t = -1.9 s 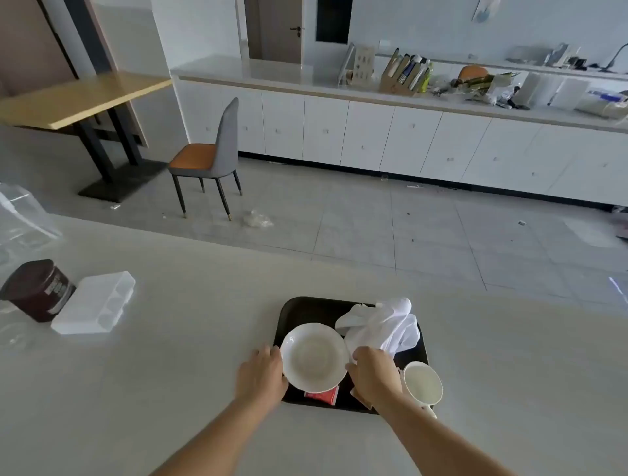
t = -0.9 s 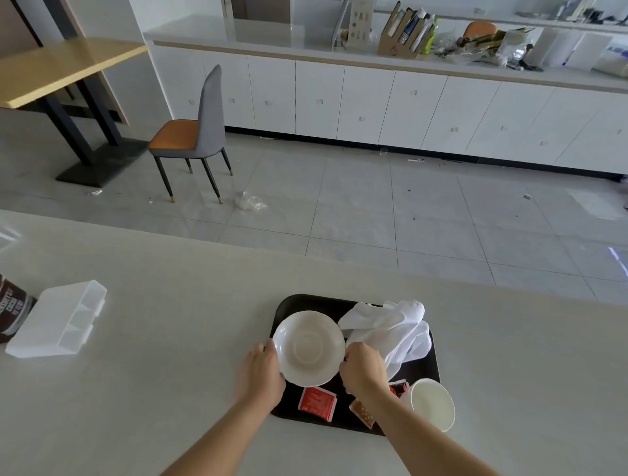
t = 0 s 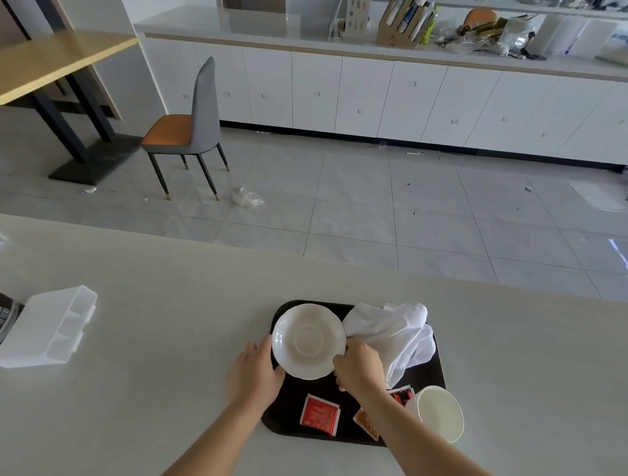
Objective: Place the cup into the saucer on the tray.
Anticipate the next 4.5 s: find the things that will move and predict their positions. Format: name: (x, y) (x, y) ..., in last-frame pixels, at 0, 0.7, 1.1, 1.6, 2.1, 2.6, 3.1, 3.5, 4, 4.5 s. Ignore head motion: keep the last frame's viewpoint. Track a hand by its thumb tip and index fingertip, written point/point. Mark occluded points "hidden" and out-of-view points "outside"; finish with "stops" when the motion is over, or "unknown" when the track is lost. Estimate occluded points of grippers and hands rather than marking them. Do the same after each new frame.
white cup with handle: (437, 414) (437, 414) (437, 414) (437, 414) (437, 414) (431, 411) (436, 398) (355, 352) (318, 320) (314, 322)
left hand: (278, 364)/(273, 341) (276, 353)/(278, 343) (276, 351)/(278, 343) (280, 368)/(276, 336) (280, 401)/(260, 365) (270, 398)/(258, 369) stops
right hand: (346, 366)/(335, 359) (346, 355)/(336, 347) (348, 354)/(335, 345) (360, 360)/(352, 343) (442, 439)/(459, 433) (429, 440)/(442, 461) (441, 426)/(449, 451) (364, 376)/(378, 397) (321, 334)/(329, 351) (315, 336)/(321, 351)

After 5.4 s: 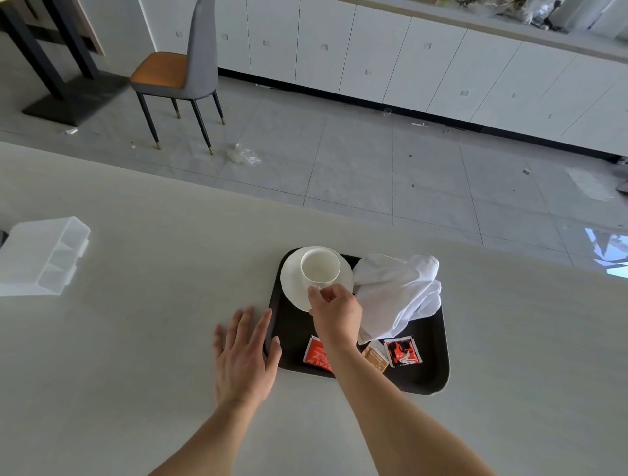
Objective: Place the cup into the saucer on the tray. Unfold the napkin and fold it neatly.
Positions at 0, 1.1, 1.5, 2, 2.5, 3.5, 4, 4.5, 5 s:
white cloth napkin: (396, 292) (396, 292) (396, 292) (431, 282) (600, 351) (603, 439) outside (568, 409) (585, 419)
left hand: (273, 338)/(266, 312) (276, 346)/(265, 316) (400, 332)/(387, 305) (403, 308)/(410, 297) (533, 323)/(534, 334) (496, 359)/(480, 341) (575, 282)/(559, 258) (514, 394)/(468, 371) (495, 372)/(504, 384)
right hand: (314, 286)/(314, 298) (410, 300)/(408, 292) (423, 278)/(441, 256) (456, 286)/(461, 282) outside outside outside outside outside

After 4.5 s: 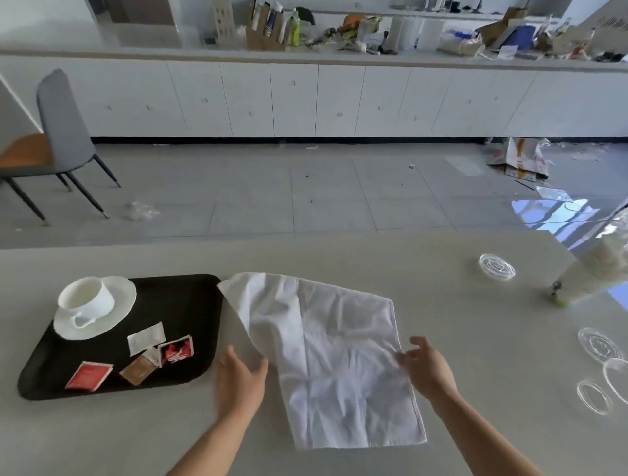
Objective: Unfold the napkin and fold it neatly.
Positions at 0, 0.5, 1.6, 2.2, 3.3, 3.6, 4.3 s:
white cloth napkin: (336, 358) (335, 361) (327, 387) (318, 386) (325, 380) stops
left hand: (265, 359)/(233, 350) (252, 344)/(259, 352) (252, 385)/(234, 366) (295, 405)/(286, 369) (312, 416)/(295, 378) (275, 458)/(278, 416) outside
right hand: (397, 353)/(410, 341) (417, 399)/(416, 382) (388, 377)/(395, 386) (396, 332)/(400, 316) (383, 364)/(392, 331) (401, 409)/(400, 384) outside

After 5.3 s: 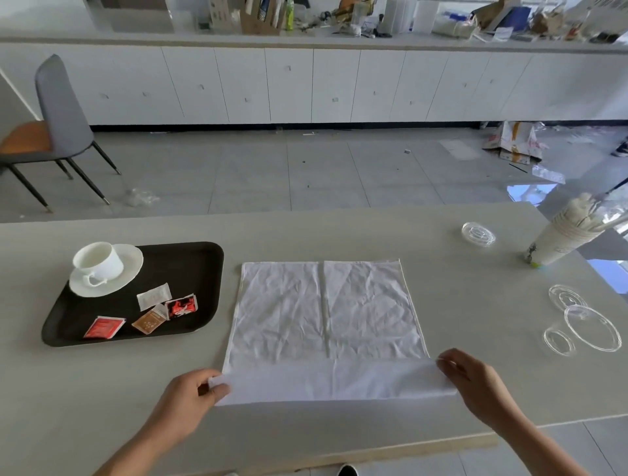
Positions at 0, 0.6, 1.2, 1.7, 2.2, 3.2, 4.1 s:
white cloth napkin: (328, 336) (324, 315) (323, 304) (324, 305) (324, 300) stops
left hand: (227, 388)/(221, 391) (229, 305)/(229, 318) (247, 259)/(243, 272) (248, 265)/(243, 266) (289, 289)/(280, 266) (263, 322)/(251, 299) (232, 323)/(229, 327)
right hand: (440, 367)/(440, 373) (419, 293)/(419, 298) (400, 261)/(402, 269) (395, 263)/(399, 267) (297, 304)/(306, 278) (380, 310)/(402, 286) (381, 308)/(403, 284)

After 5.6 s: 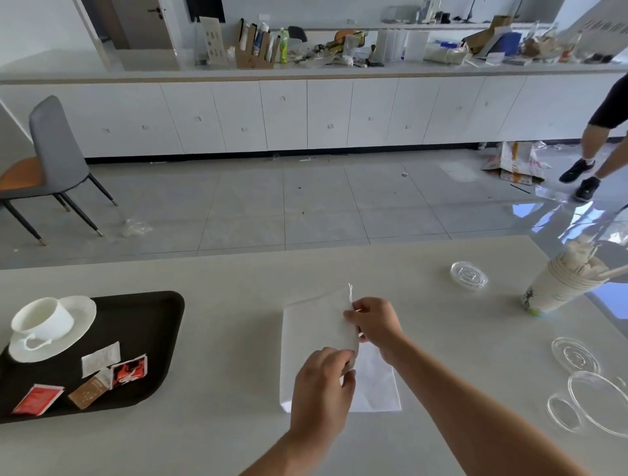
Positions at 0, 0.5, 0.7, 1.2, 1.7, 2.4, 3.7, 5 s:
white cloth napkin: (329, 348) (343, 358) (345, 357) (350, 358) (345, 361) (344, 360) (328, 388) (325, 385)
left hand: (344, 376)/(353, 367) (390, 401)/(400, 389) (392, 407)/(399, 402) (334, 372)/(324, 340) (336, 360)/(318, 328) (328, 428)/(325, 384) (278, 407)/(277, 396) (309, 398)/(296, 363)
right hand: (349, 318)/(347, 319) (381, 333)/(384, 340) (381, 334)/(381, 335) (388, 338)/(391, 322) (360, 359)/(376, 330) (382, 399)/(385, 368) (374, 370)/(375, 369) (339, 388)/(356, 351)

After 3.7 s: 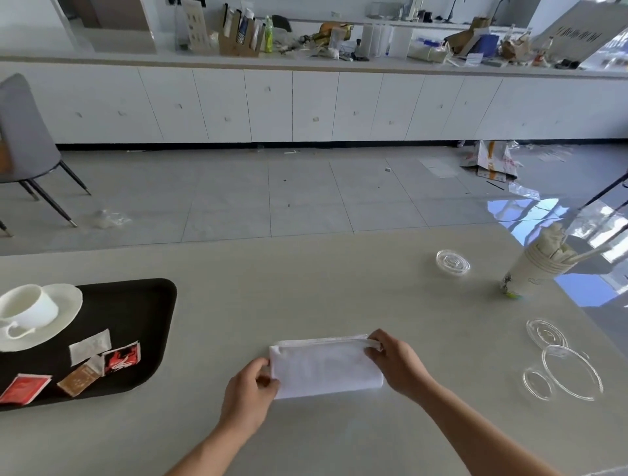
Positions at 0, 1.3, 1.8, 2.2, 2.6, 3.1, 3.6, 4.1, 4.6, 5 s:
white cloth napkin: (326, 367) (321, 366) (313, 365) (323, 362) (321, 361) (324, 362) (348, 356) (351, 348) (352, 358) (349, 361)
left hand: (277, 386)/(277, 375) (306, 378)/(292, 346) (293, 375)/(273, 341) (277, 374)/(273, 380) (282, 371)/(281, 376) (281, 371)/(276, 376) (327, 350)/(330, 343) (370, 370)/(371, 367) (352, 363)/(346, 341) (360, 373)/(341, 339)
right hand: (369, 350)/(370, 348) (335, 368)/(350, 334) (335, 363)/(349, 327) (308, 345)/(313, 331) (319, 349)/(321, 334) (324, 371)/(324, 352) (385, 361)/(388, 370) (381, 351)/(378, 366) (368, 350)/(371, 339) (361, 365)/(357, 334)

